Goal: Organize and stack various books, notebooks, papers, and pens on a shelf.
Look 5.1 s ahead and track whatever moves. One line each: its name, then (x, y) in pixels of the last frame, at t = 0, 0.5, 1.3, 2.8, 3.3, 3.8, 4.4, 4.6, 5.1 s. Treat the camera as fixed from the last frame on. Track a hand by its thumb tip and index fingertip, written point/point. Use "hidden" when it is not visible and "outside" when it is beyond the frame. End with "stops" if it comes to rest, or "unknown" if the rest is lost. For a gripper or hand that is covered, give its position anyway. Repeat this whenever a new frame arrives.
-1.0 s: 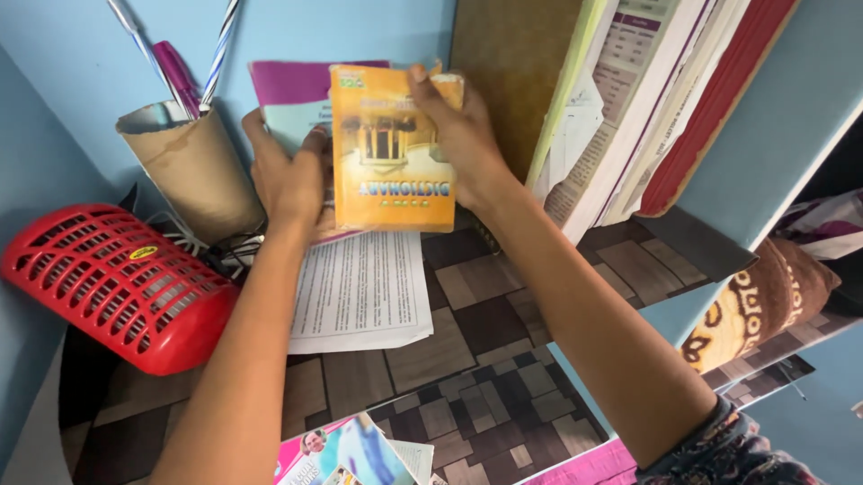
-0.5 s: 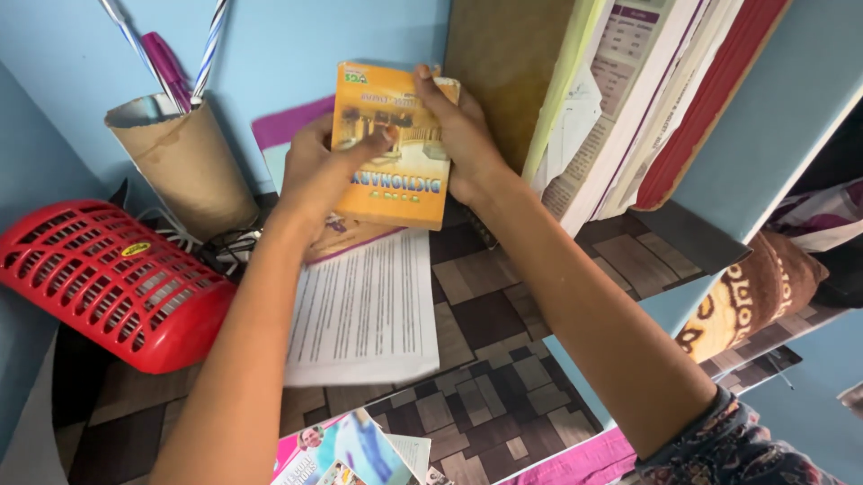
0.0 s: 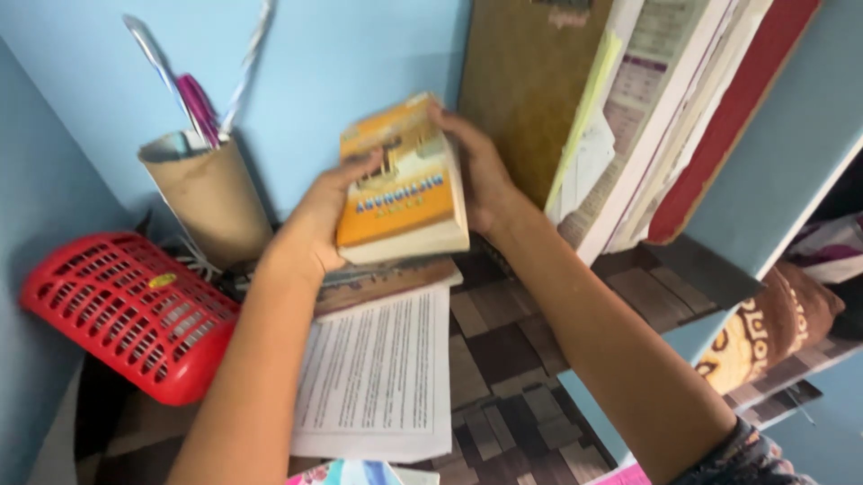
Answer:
orange dictionary: (401, 182) (386, 205) (399, 226) (357, 175) (362, 203) (352, 189) (364, 203) (371, 180) (352, 168)
purple and teal notebook: (378, 273) (378, 273) (360, 274) (371, 195) (368, 165) (356, 137) (358, 143) (374, 125) (359, 125)
left hand: (375, 151)/(392, 153) (370, 170)/(381, 173) (356, 183)/(316, 199) (344, 148)/(316, 131) (370, 154)/(325, 118) (359, 139)/(307, 114) (374, 149)/(277, 91) (382, 192)/(319, 136) (358, 182)/(307, 153)
right hand: (438, 109)/(401, 117) (416, 143)/(406, 157) (404, 165)/(409, 189) (380, 152)/(390, 133) (383, 151)/(410, 102) (378, 173)/(389, 122) (376, 178)/(388, 119) (385, 158)/(410, 108) (382, 168)/(418, 120)

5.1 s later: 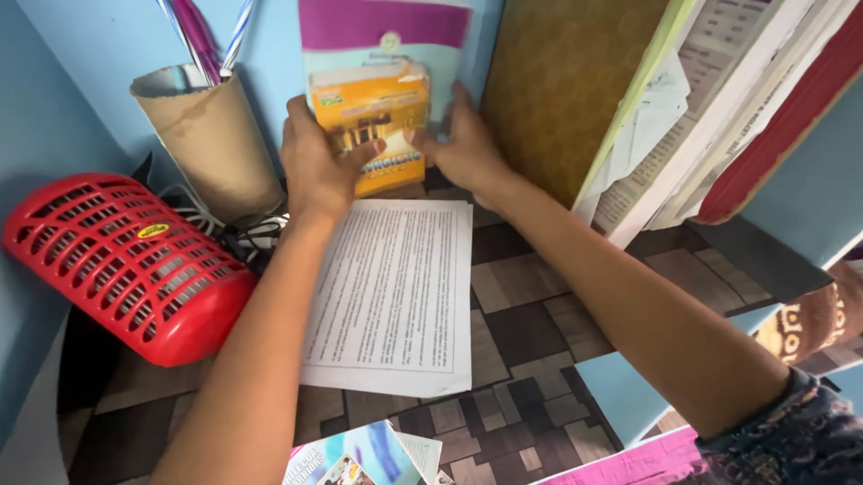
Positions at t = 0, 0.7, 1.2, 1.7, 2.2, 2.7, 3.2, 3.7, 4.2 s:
orange dictionary: (374, 129) (365, 132) (360, 136) (355, 152) (353, 161) (361, 158) (354, 148) (358, 114) (404, 107)
purple and teal notebook: (386, 78) (371, 84) (364, 84) (367, 89) (370, 102) (373, 102) (369, 94) (373, 78) (373, 78)
printed white paper sheets: (388, 290) (388, 290) (388, 290) (388, 290) (376, 294) (373, 277) (347, 285) (311, 272) (308, 216)
left hand: (380, 144)/(325, 109) (346, 122)/(316, 106) (352, 116)/(266, 107) (382, 302)/(311, 236) (374, 297)/(324, 262) (348, 242)/(329, 212) (306, 246)/(283, 186) (276, 226)/(271, 174) (252, 165)/(247, 157)
right hand: (406, 131)/(448, 79) (402, 144)/(426, 108) (392, 144)/(451, 82) (393, 130)/(414, 68) (385, 131)/(409, 72) (378, 134)/(403, 86) (387, 139)/(407, 117) (380, 129)/(403, 112) (411, 90)/(417, 90)

